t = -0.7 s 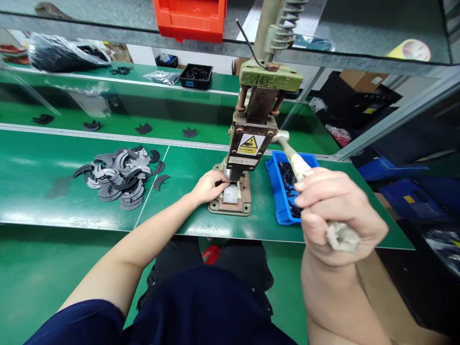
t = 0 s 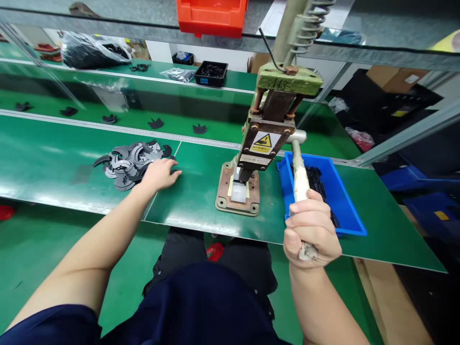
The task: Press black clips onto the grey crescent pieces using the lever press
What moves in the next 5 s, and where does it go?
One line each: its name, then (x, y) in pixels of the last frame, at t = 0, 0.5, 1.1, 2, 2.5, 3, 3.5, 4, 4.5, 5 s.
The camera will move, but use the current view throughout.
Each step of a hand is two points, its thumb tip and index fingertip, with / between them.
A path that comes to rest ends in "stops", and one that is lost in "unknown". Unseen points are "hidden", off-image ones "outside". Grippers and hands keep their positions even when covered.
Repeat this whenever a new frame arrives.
grey crescent piece: (184, 175) (189, 175) (225, 179) (236, 175) (234, 183) (237, 183) stops
grey crescent piece: (166, 150) (166, 150) (166, 150) (166, 150) (166, 150) (166, 150) (168, 147) (191, 151) (215, 175) (230, 177)
left hand: (182, 172)/(178, 166) (187, 177)/(187, 176) (230, 175)/(221, 178) (243, 181)/(237, 179) (242, 182)/(239, 180) (241, 184)/(237, 183) (173, 151)/(164, 147) (189, 157)/(192, 149) (220, 179)/(215, 176) (236, 178)/(229, 180)
right hand: (289, 229)/(285, 228) (288, 228)/(287, 235) (288, 230)/(286, 232) (287, 229)/(290, 236) stops

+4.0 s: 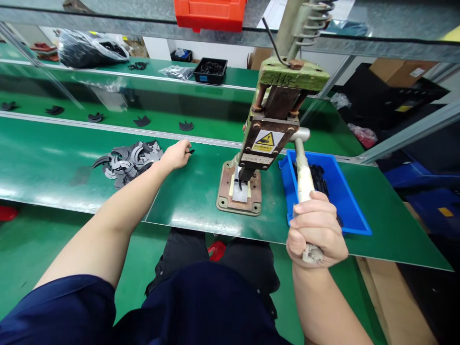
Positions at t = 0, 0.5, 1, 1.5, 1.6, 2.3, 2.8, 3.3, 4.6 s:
tape-wrapped press lever: (305, 185) (305, 185) (306, 184) (305, 184) (306, 183) (403, 119) (393, 131) stops
grey crescent piece: (240, 180) (240, 180) (240, 180) (240, 180) (240, 180) (236, 181) (241, 203) (238, 208) (213, 179)
grey crescent piece: (190, 150) (216, 175) (231, 177) (232, 178) (232, 177) (228, 182) (230, 197) (240, 200) (211, 170)
small black clip: hidden hidden hidden hidden hidden (238, 175) (243, 197) (244, 197) hidden
left hand: (189, 156)/(191, 148) (221, 178)/(216, 176) (237, 177)/(230, 180) (237, 179)/(230, 181) (238, 179)/(229, 181) (237, 179)/(227, 183) (239, 197)/(228, 200) (242, 199)/(227, 209) (221, 170)/(214, 174)
right hand: (291, 229)/(292, 236) (290, 229)/(292, 236) (289, 228)/(293, 236) (292, 230)/(291, 236) (292, 229)/(291, 237) (410, 173)/outside (242, 208)/(242, 203) (241, 211)/(240, 209) unknown

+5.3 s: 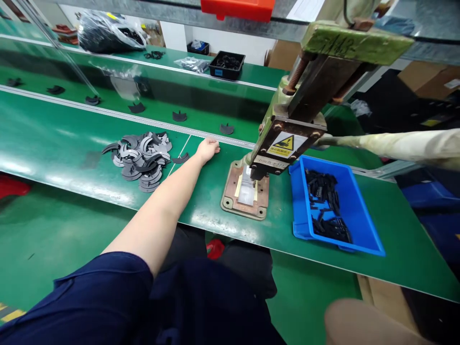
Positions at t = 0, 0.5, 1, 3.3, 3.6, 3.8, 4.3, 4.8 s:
tape-wrapped press lever: (395, 145) (395, 145) (395, 145) hidden (334, 197) (325, 196) (323, 193) (330, 198)
grey crescent piece: (180, 159) (180, 159) (180, 159) (180, 159) (180, 159) (180, 159) (188, 161) (212, 171)
small black clip: hidden (315, 204) (314, 209) (251, 182) (250, 183) hidden hidden hidden
left hand: (221, 144)/(218, 144) (221, 168)/(219, 164) (221, 174)/(220, 171) (247, 184)/(247, 185) (248, 185)/(246, 187) (235, 181)/(236, 176) (188, 167)/(185, 161) (217, 180)/(206, 173)

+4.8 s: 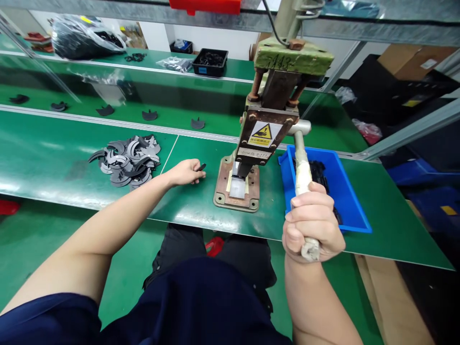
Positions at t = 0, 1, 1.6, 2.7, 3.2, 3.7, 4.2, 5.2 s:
grey crescent piece: (201, 168) (233, 173) (234, 177) (237, 176) stops
left hand: (207, 176)/(195, 171) (242, 178)/(231, 172) (239, 175)/(232, 175) unknown

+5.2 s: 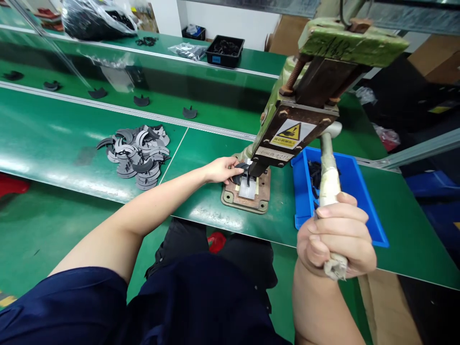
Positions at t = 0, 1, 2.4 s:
tape-wrapped press lever: (330, 186) (434, 127) (442, 125)
grey crescent piece: (249, 175) (244, 177) (243, 211)
grey crescent piece: (240, 172) (235, 177) (246, 198)
small black clip: hidden (246, 171) (252, 198)
left hand: (247, 172)/(238, 172) (246, 173)/(233, 175) (250, 201)/(237, 196)
right hand: (314, 238)/(315, 244) (412, 185)/outside (249, 213)/(250, 207)

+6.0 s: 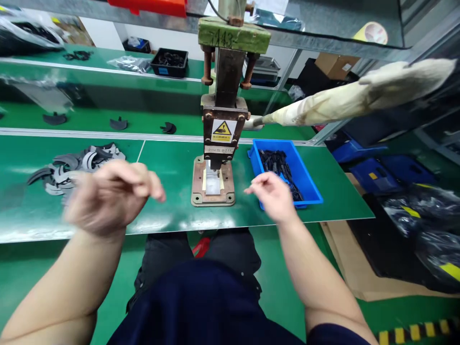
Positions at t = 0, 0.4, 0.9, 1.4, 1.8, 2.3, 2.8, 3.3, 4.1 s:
tape-wrapped press lever: (349, 102) (349, 102) (349, 102) (349, 102) (349, 102) (349, 102) (349, 102) (315, 128) (268, 165)
small black clip: hidden (272, 176) (256, 179) (216, 215) (215, 214) (202, 198) (196, 171) (212, 173) (213, 173)
left hand: (126, 169)/(153, 174) (191, 196)/(190, 196) (199, 197)/(200, 194) (206, 219)/(213, 211) (204, 219)/(212, 212) (198, 195)/(201, 193) (196, 169)/(200, 170) (206, 174)/(210, 171) (209, 175)/(211, 176)
right hand: (250, 184)/(252, 183) (268, 171)/(272, 169) (258, 182)/(262, 177) (211, 222)/(213, 205) (211, 221)/(212, 207) (216, 209)/(217, 201) (285, 166)/(290, 164) unknown

